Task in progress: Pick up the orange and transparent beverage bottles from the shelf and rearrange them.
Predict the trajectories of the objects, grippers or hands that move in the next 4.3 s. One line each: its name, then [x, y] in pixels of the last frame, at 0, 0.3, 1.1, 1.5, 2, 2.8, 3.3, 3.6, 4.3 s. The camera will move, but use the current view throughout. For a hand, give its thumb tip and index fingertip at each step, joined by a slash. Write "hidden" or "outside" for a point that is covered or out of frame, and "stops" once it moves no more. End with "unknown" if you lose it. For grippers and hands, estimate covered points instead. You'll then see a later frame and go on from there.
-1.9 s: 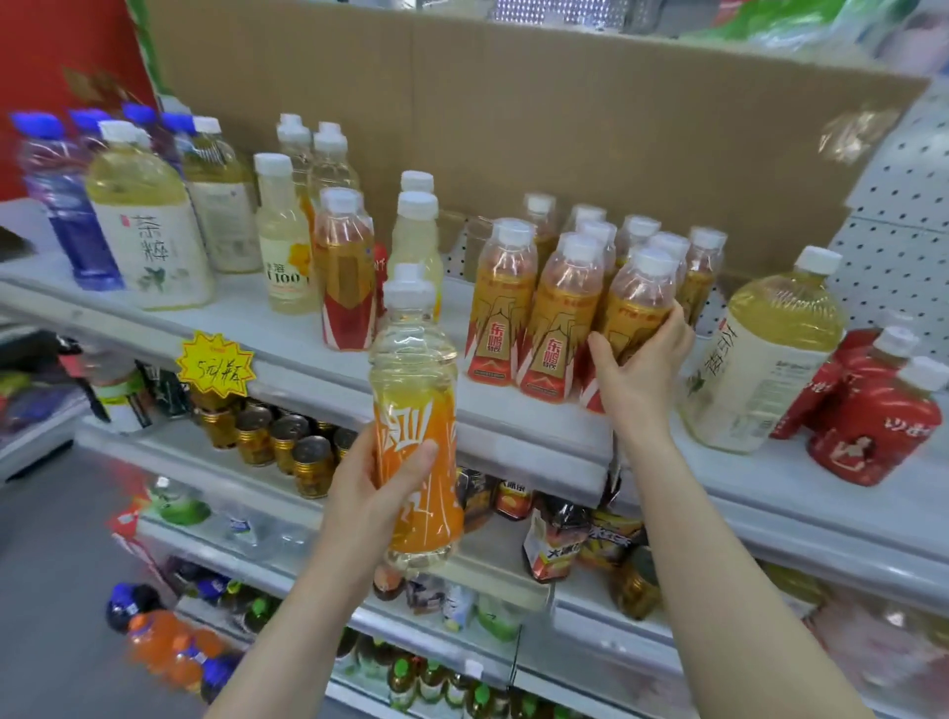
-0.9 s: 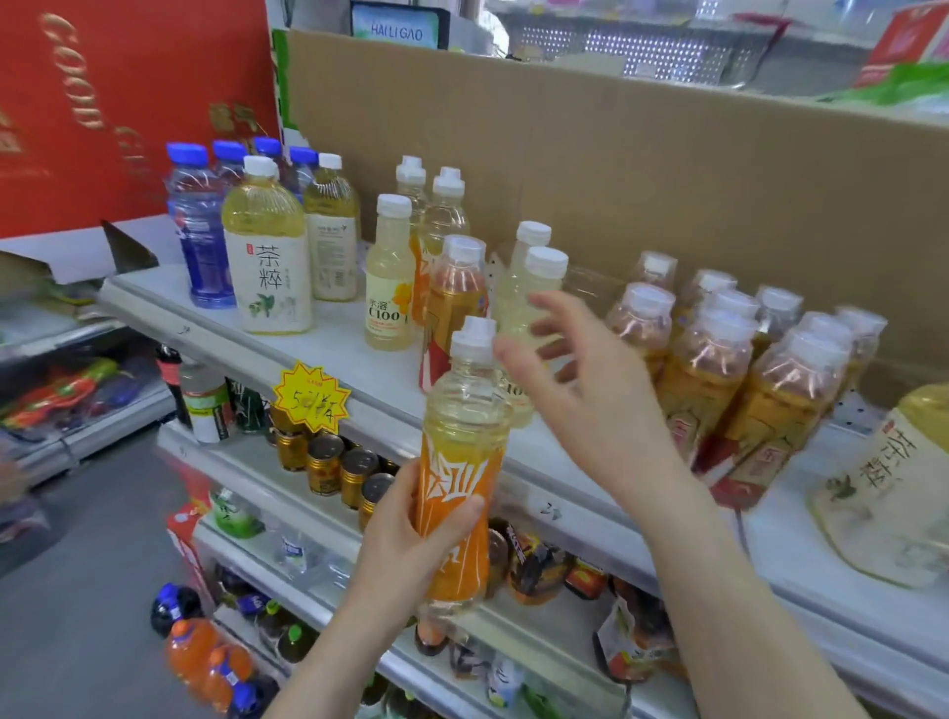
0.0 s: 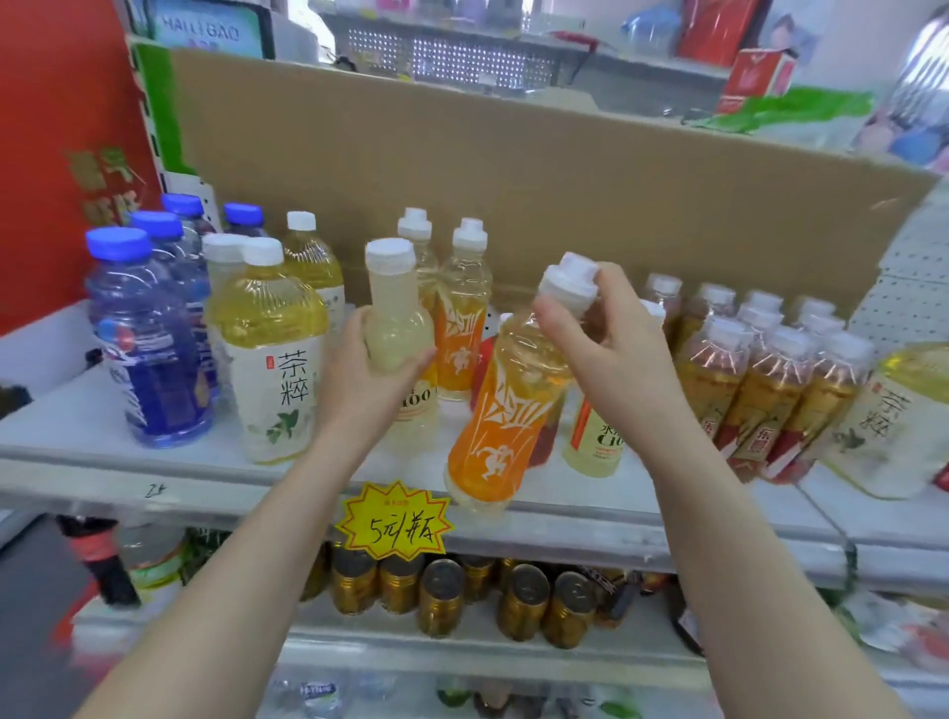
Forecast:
orange-label sports drink bottle: [515, 393] [417, 343] [419, 324] [419, 324] [419, 324] [419, 324] [419, 324] [419, 324] hidden
pale yellow C100 bottle: [400, 348] [325, 390] [357, 398] [381, 409] [485, 403] [464, 399] [481, 402] [551, 492] outside
pale yellow C100 bottle: [601, 422] [601, 422] [601, 422] [601, 422] [601, 422] [601, 422] [646, 398] [775, 530] outside
gold and red energy drink bottle: [546, 430] [546, 430] [530, 391] [581, 391] [730, 431] [737, 410] [716, 412] stops
left hand: [435, 349]/[387, 313] [364, 395]/[327, 341] [402, 404]/[359, 364] [412, 411]/[380, 371] [517, 413]/[485, 367] [496, 413]/[464, 363] [522, 416]/[481, 358] [572, 477]/[557, 435] outside
right hand: [538, 297]/[559, 307] [410, 261]/[435, 251] [511, 340]/[566, 285] [562, 351]/[616, 308] [727, 382]/[768, 365] [640, 374]/[688, 334] [586, 392]/[657, 356] [727, 491]/[752, 455] outside

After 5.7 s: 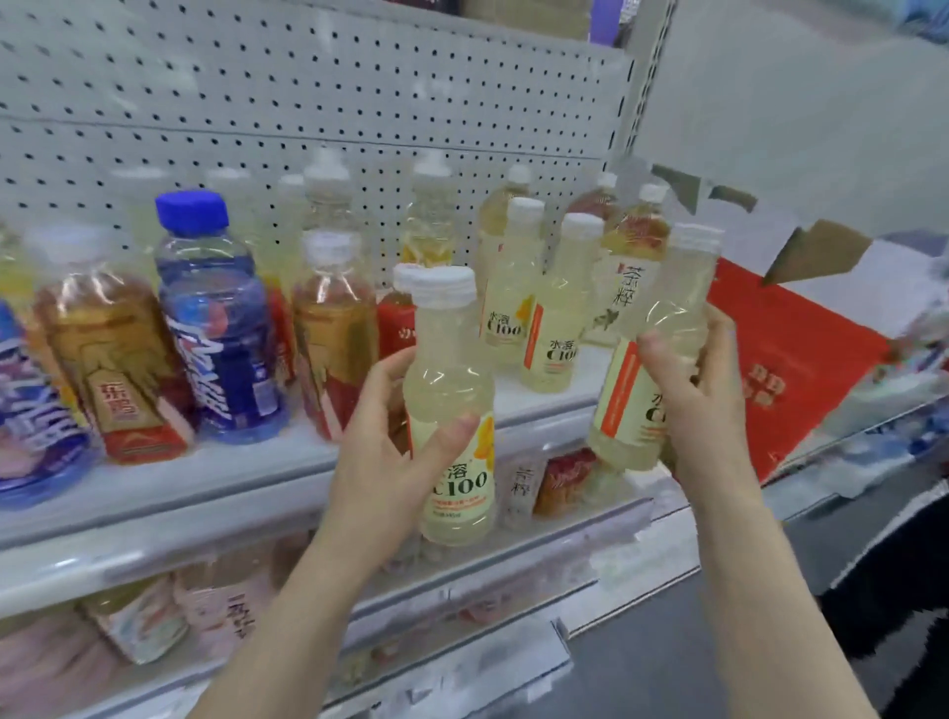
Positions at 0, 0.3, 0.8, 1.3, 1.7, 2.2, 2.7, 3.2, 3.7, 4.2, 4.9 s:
pale yellow C100 bottle: [449, 412] [514, 375] [435, 405] [285, 454] [200, 442] [188, 454] [282, 354] [359, 305] [362, 223] stops
pale yellow C100 bottle: [655, 353] [645, 298] [520, 323] [451, 319] [403, 324] [417, 306] stops
gold and red energy drink bottle: [337, 338] [337, 338] [337, 338] [337, 338] [337, 338] [322, 341] [511, 328] [521, 351] [380, 378] [356, 380] [340, 387]
small red juice bottle: [396, 319] [396, 319] [396, 319] [396, 319] hidden hidden hidden hidden hidden hidden [434, 309]
left hand: [478, 418]/[435, 346] [512, 392]/[448, 337] [445, 419]/[383, 363] [314, 458]/[255, 399] [233, 444]/[160, 396] [223, 454]/[142, 398] [334, 372]/[249, 311] [421, 337]/[336, 285] [439, 424]/[368, 360] [416, 417]/[356, 372] [404, 422]/[340, 374]
right hand: [647, 334]/[677, 301] [628, 288]/[665, 254] [497, 321]/[538, 273] [430, 317]/[468, 268] [381, 328]/[421, 267] [284, 318]/[354, 251] [491, 292]/[555, 228] [522, 305]/[564, 245] [560, 270]/[627, 229] [444, 282]/[432, 239] [415, 269]/[409, 258]

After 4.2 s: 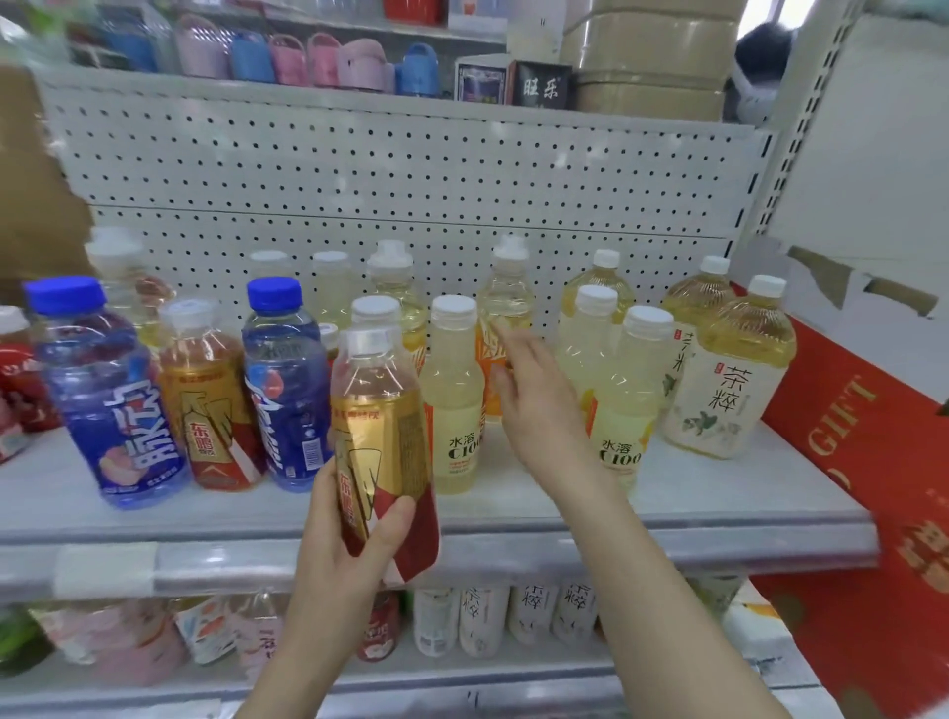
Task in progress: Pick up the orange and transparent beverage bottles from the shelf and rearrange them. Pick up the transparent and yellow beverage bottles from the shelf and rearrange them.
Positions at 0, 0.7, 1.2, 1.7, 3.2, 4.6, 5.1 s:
gold and red energy drink bottle: [384, 457] [363, 463] [401, 457] [185, 562] outside outside outside
small red juice bottle: hidden [491, 391] [518, 431] [404, 499] outside [16, 414] [16, 414]
left hand: [411, 514]/[382, 450] [393, 518]/[362, 452] [434, 509]/[401, 450] [185, 619]/[186, 548] outside outside outside
right hand: [496, 368]/[492, 324] [472, 351]/[471, 340] [486, 429]/[535, 379] [331, 507]/[391, 443] outside outside outside

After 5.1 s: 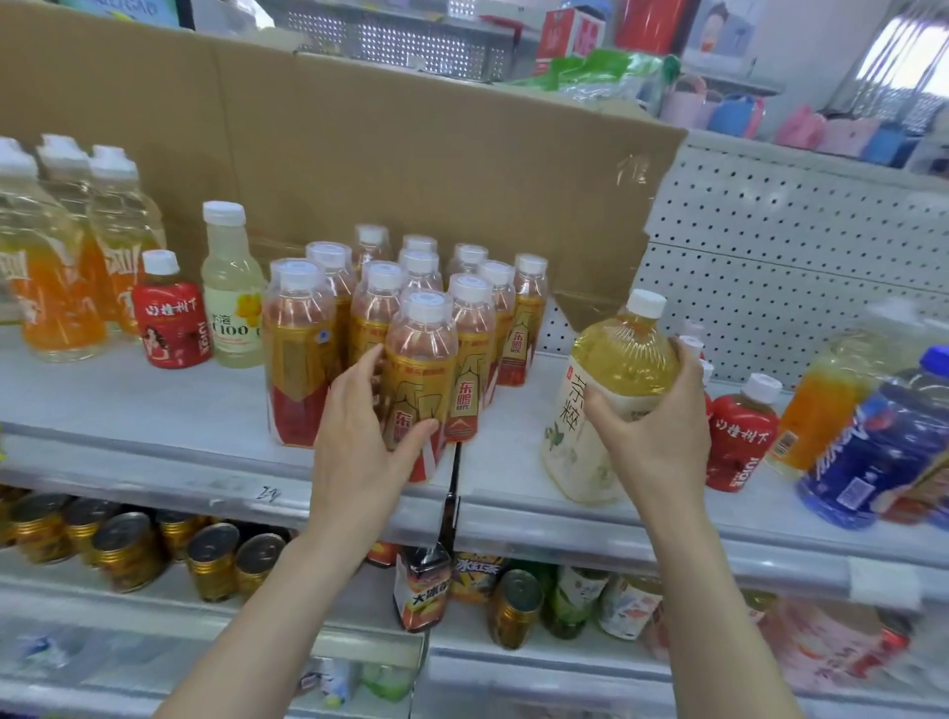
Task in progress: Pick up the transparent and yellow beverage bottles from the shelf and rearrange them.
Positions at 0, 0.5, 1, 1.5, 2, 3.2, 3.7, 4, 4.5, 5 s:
gold and red energy drink bottle: [417, 385] [420, 386] hidden hidden hidden hidden hidden hidden hidden [757, 553]
large white-label tea bottle: [611, 400] [716, 409] outside outside outside outside outside outside outside hidden
blue Mizone bottle: [878, 442] [878, 442] [878, 442] [889, 431] outside outside outside outside outside outside
left hand: [432, 418]/[377, 344] [446, 417]/[371, 347] [913, 508]/[884, 436] [937, 468]/[880, 412] outside outside outside outside outside outside
right hand: [585, 387]/[669, 334] [696, 407]/[790, 376] outside outside outside outside outside outside outside outside/[820, 614]

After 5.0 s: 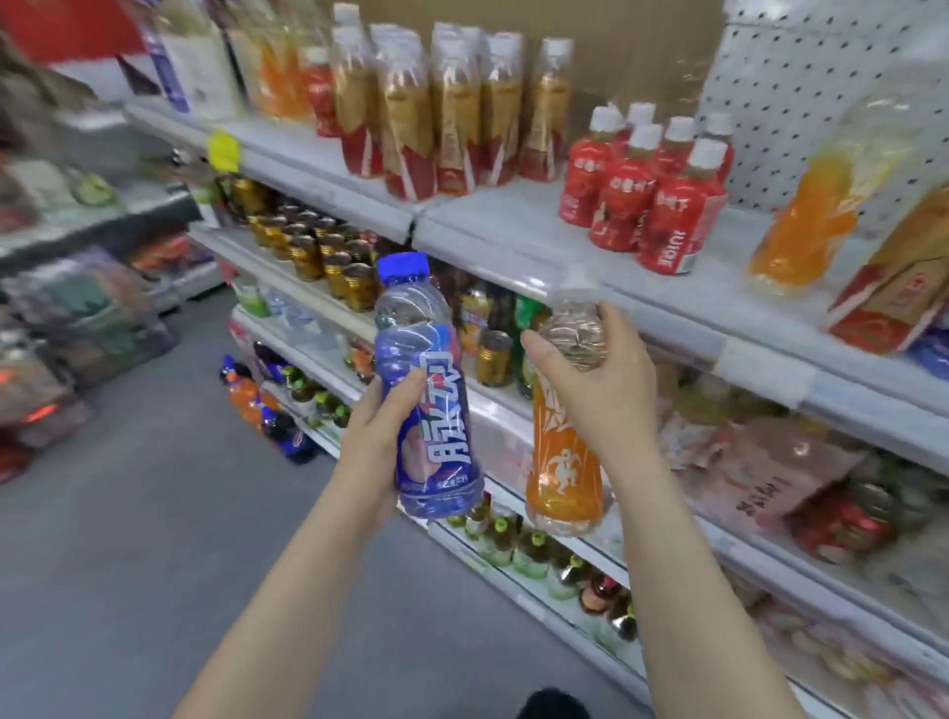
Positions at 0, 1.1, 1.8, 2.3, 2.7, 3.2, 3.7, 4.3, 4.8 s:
blue Mizone bottle: [424, 388] [82, 159] [107, 74] [101, 72] [94, 16] [145, 40] stops
orange-label sports drink bottle: [566, 415] [178, 114] [262, 48] [257, 31] stops
large white-label tea bottle: [200, 62] [200, 62] [200, 62] [200, 62] [201, 55] [204, 56] [234, 63] stops
pale yellow C100 bottle: hidden hidden [175, 20] [175, 20] [175, 20] [175, 20] outside [206, 48] [217, 67]
left hand: [425, 380]/[427, 373] [83, 155]/[98, 158] [94, 64]/[138, 83] [86, 57]/[129, 79] [106, 22]/[98, 15] [152, 48]/[147, 32] [189, 20]/outside [203, 5]/outside [216, 85]/[208, 49]
right hand: [529, 334]/[582, 293] [157, 75]/[166, 54] [242, 10]/outside outside [163, 43]/[215, 12] [170, 45]/[211, 14] [200, 53]/[242, 20] [192, 54]/[243, 20] [197, 64]/[240, 37]

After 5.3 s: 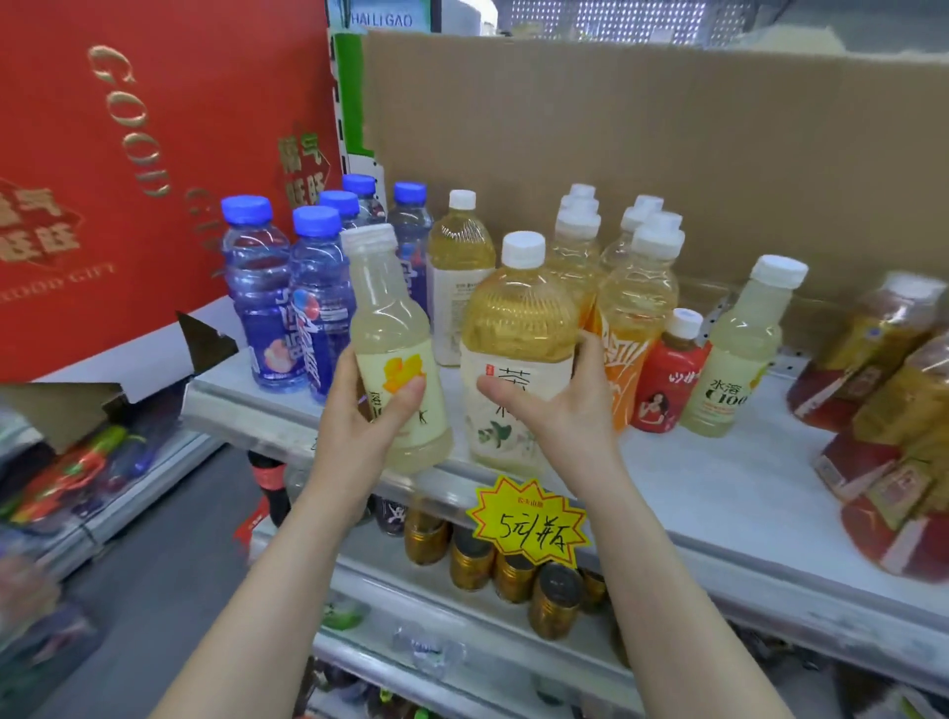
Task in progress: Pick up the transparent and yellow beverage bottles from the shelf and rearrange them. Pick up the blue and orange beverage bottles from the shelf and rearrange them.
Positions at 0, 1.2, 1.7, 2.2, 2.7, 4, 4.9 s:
pale yellow C100 bottle: [396, 351] outside hidden hidden hidden hidden hidden
left hand: [425, 381]/[395, 335] outside unknown

